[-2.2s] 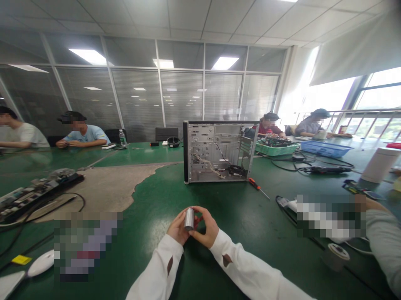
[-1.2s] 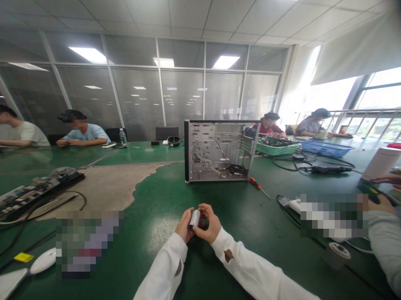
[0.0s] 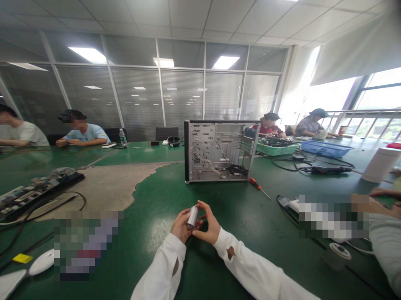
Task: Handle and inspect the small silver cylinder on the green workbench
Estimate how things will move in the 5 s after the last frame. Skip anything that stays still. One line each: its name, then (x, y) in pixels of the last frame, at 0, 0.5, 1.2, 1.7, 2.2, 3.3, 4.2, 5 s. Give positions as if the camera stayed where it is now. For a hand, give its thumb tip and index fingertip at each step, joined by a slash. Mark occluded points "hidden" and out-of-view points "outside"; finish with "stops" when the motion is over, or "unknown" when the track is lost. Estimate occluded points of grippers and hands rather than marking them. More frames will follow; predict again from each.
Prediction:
small silver cylinder: (192, 217) (192, 218) (193, 219) (196, 216) (195, 219) (190, 217) (190, 215) (185, 213)
left hand: (190, 214)/(190, 210) (190, 215)/(195, 210) (191, 215)/(198, 216) (191, 212)/(198, 213) (194, 213)/(193, 211) (192, 218)/(189, 211) (195, 221)/(191, 212) (189, 218)/(186, 209)
right hand: (196, 234)/(200, 203) (196, 233)/(200, 203) (197, 231)/(201, 205) (199, 220)/(203, 206) (199, 231)/(200, 207) (202, 222)/(201, 203) (194, 213)/(192, 210) (208, 211)/(207, 211)

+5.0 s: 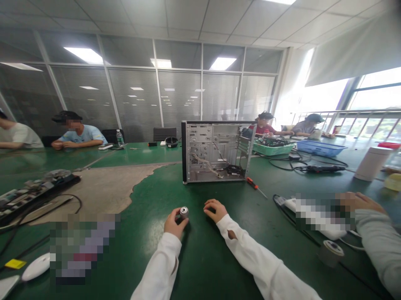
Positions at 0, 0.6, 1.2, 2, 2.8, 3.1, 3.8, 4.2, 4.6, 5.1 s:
small silver cylinder: (183, 214) (184, 215) (184, 215) (185, 216) (191, 227) (198, 227) (298, 224) (296, 228) stops
left hand: (187, 219)/(183, 210) (179, 225)/(182, 209) (179, 222)/(183, 210) (178, 222)/(183, 211) (182, 225)/(187, 212) stops
right hand: (206, 212)/(205, 211) (215, 219)/(209, 213) (215, 217)/(208, 213) (218, 218)/(209, 210) (191, 234)/(191, 212) (199, 234)/(198, 214) (298, 223)/(295, 214) (229, 232)/(220, 214) (209, 222)/(204, 223) unknown

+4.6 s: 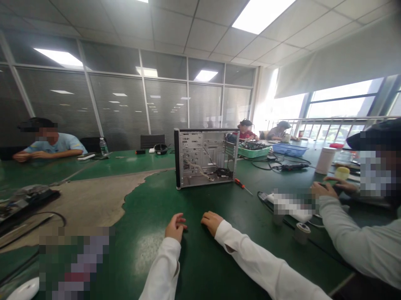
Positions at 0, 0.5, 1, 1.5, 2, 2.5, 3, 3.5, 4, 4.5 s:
small silver cylinder: (301, 233) (301, 233) (301, 233) (301, 233) (301, 233) (301, 233) (301, 233) (279, 225) (185, 218) (186, 217)

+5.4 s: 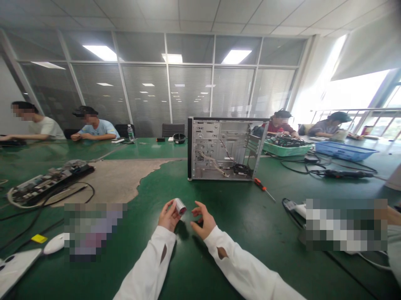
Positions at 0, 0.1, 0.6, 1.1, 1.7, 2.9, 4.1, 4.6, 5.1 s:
small silver cylinder: (180, 206) (180, 208) (192, 216) (195, 214) (200, 208) (197, 215) (189, 210) (189, 210) (196, 221)
left hand: (177, 203)/(175, 201) (177, 204)/(176, 203) (189, 209)/(188, 209) (189, 208)/(190, 211) (191, 216)/(193, 212) (190, 221)/(198, 207) (190, 212)/(185, 205) (181, 206)/(192, 213) (189, 208)/(199, 225)
right hand: (194, 225)/(196, 203) (193, 226)/(195, 206) (194, 224)/(197, 205) (198, 218)/(196, 206) (207, 203)/(201, 209) (200, 207)/(199, 212) (195, 220)/(195, 213) (198, 222)/(199, 204) (198, 232)/(193, 211)

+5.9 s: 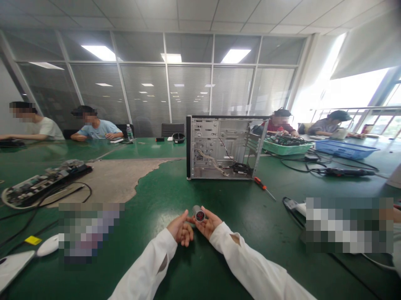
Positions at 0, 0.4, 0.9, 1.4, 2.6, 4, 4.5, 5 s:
small silver cylinder: (199, 214) (199, 211) (193, 216) (191, 216) (187, 213) (186, 214) (187, 214) (193, 219)
left hand: (187, 208)/(195, 223) (197, 221)/(193, 212) (194, 222)/(193, 212) (194, 222)/(193, 211) (180, 223)/(183, 207) (179, 223)/(184, 208) (179, 223)/(184, 208) (181, 223)/(187, 212)
right hand: (201, 207)/(198, 212) (198, 217)/(204, 202) (197, 227)/(194, 207) (195, 214)/(193, 211) (218, 216)/(211, 210) (218, 216)/(210, 211) (218, 214)/(213, 201) (192, 226)/(193, 209)

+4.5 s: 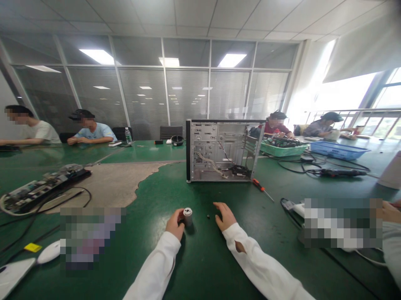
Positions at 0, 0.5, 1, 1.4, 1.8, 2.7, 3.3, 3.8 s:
small silver cylinder: (188, 217) (194, 221) (297, 238) (330, 253) stops
right hand: (219, 216)/(214, 204) (194, 229)/(195, 212) (290, 242)/(300, 226) (315, 246)/(331, 236) (214, 224)/(203, 216) (340, 250)/(343, 245) (332, 248)/(334, 243) (335, 250)/(337, 247)

